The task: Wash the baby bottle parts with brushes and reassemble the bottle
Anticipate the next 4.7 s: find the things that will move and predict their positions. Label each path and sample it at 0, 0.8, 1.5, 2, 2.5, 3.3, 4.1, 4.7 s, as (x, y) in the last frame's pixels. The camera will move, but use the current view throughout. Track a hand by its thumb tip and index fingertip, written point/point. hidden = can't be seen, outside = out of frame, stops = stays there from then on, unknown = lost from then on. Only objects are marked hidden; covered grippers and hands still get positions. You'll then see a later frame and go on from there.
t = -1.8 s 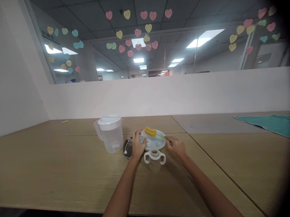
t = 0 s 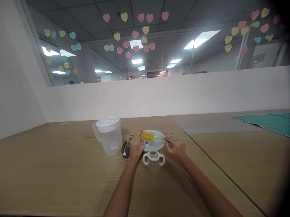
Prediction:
yellow sponge brush with green handle: (152, 137) (153, 138) (155, 131) (155, 131) (155, 131) (157, 130) stops
clear dome bottle cap: (141, 136) (144, 137) (131, 142) stops
left hand: (140, 140)/(141, 129) (145, 142)/(144, 129) (132, 141)/(130, 138) (132, 145)/(131, 136) (133, 143)/(135, 139) (150, 144)/(156, 143) (149, 145)/(154, 145) (148, 144)/(151, 142)
right hand: (168, 141)/(164, 139) (169, 142)/(162, 138) (171, 139)/(165, 134) (170, 139)/(165, 135) (170, 139)/(165, 135) (171, 138)/(166, 134) stops

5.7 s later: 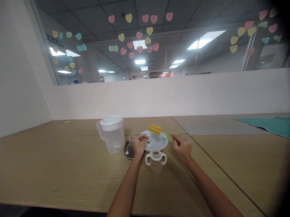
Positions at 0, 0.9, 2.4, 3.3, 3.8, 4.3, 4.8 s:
yellow sponge brush with green handle: (160, 131) (159, 133) (158, 134) (160, 136) (160, 136) (160, 139) (159, 140)
clear silicone nipple: (145, 138) (146, 135) (135, 140) (133, 140) (133, 142) (132, 145) (133, 147)
left hand: (148, 137)/(147, 136) (146, 137)/(143, 130) (133, 141)/(135, 138) (131, 138)/(133, 136) (132, 145)/(134, 141) (135, 145)/(134, 147) (133, 142)/(135, 139)
right hand: (175, 139)/(170, 136) (173, 140)/(168, 136) (175, 140)/(169, 137) (173, 140)/(169, 138) (173, 140)/(168, 139) (172, 141)/(169, 141) (169, 143)/(167, 144)

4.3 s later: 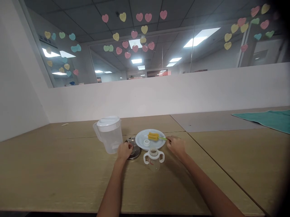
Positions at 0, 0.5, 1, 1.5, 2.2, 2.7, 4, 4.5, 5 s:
yellow sponge brush with green handle: (158, 138) (157, 139) (154, 143) (154, 143) (153, 136) stops
white screw collar ring: (147, 142) (147, 142) (144, 145) (146, 145) (142, 140) (139, 136) (132, 145) (132, 147) (134, 149)
left hand: (133, 145)/(132, 147) (131, 142)/(133, 139) (142, 143)/(143, 142) (146, 145)/(146, 142) (142, 142)/(141, 139) (139, 140)/(139, 135) (135, 145)/(130, 143) (135, 148)/(131, 145) (134, 139)/(135, 138)
right hand: (170, 139)/(167, 139) (166, 142)/(165, 142) (164, 143)/(162, 145) (166, 142)/(165, 145) (166, 140)/(164, 140) stops

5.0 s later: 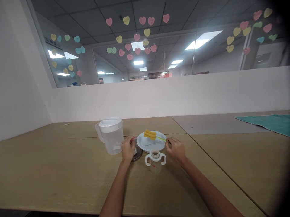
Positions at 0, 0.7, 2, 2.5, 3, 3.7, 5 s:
yellow sponge brush with green handle: (155, 137) (156, 136) (158, 143) (155, 146) (158, 141) (168, 141) (163, 152)
clear baby bottle with white handles: (155, 162) (163, 162) (141, 147) (143, 148) (138, 143) (143, 146) (159, 160)
left hand: (135, 140)/(136, 139) (168, 168)/(163, 150) (151, 150)/(149, 140) (153, 150)/(152, 141) (144, 145)/(145, 137) (150, 147)/(144, 138) (143, 145)/(144, 140)
right hand: (168, 141)/(166, 142) (168, 141)/(166, 141) (168, 140)/(174, 145) (166, 143)/(170, 149) (174, 137)/(176, 142) (173, 146)/(173, 148) (172, 145)/(172, 149)

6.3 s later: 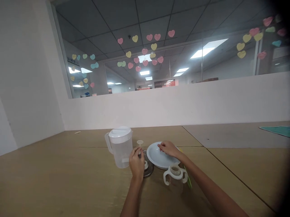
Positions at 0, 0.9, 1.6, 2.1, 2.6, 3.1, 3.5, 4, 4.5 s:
bottle straw with white weight ball: (140, 146) (157, 158) (157, 157) (157, 158) (156, 157) (156, 156) (157, 160) (156, 161) (154, 156)
thin wire straw brush: (159, 148) (161, 153) (163, 151) (163, 151) (161, 150) (162, 151) (158, 155) (156, 157) (154, 152)
left hand: (142, 151)/(143, 149) (158, 157)/(160, 155) (158, 157)/(159, 154) (159, 157)/(161, 155) (157, 157)/(159, 154) (157, 156)/(159, 154) (159, 157)/(161, 157) (158, 158)/(161, 158) (157, 155)/(158, 155)
right hand: (158, 145)/(162, 152) (159, 140)/(169, 152) (160, 139)/(170, 152) (159, 141)/(164, 151) (160, 139)/(166, 151) (159, 141)/(164, 150) (152, 150)/(156, 154) (153, 151)/(155, 155) (154, 151)/(154, 152)

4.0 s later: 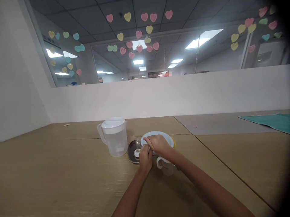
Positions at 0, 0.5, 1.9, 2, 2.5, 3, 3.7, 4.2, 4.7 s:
thin wire straw brush: (150, 145) (148, 140) (150, 141) (150, 141) (149, 140) (149, 138) (149, 135) (150, 138) (149, 138)
right hand: (146, 140)/(148, 143) (147, 139)/(148, 141) (150, 140)/(151, 141) (150, 138)/(151, 139) stops

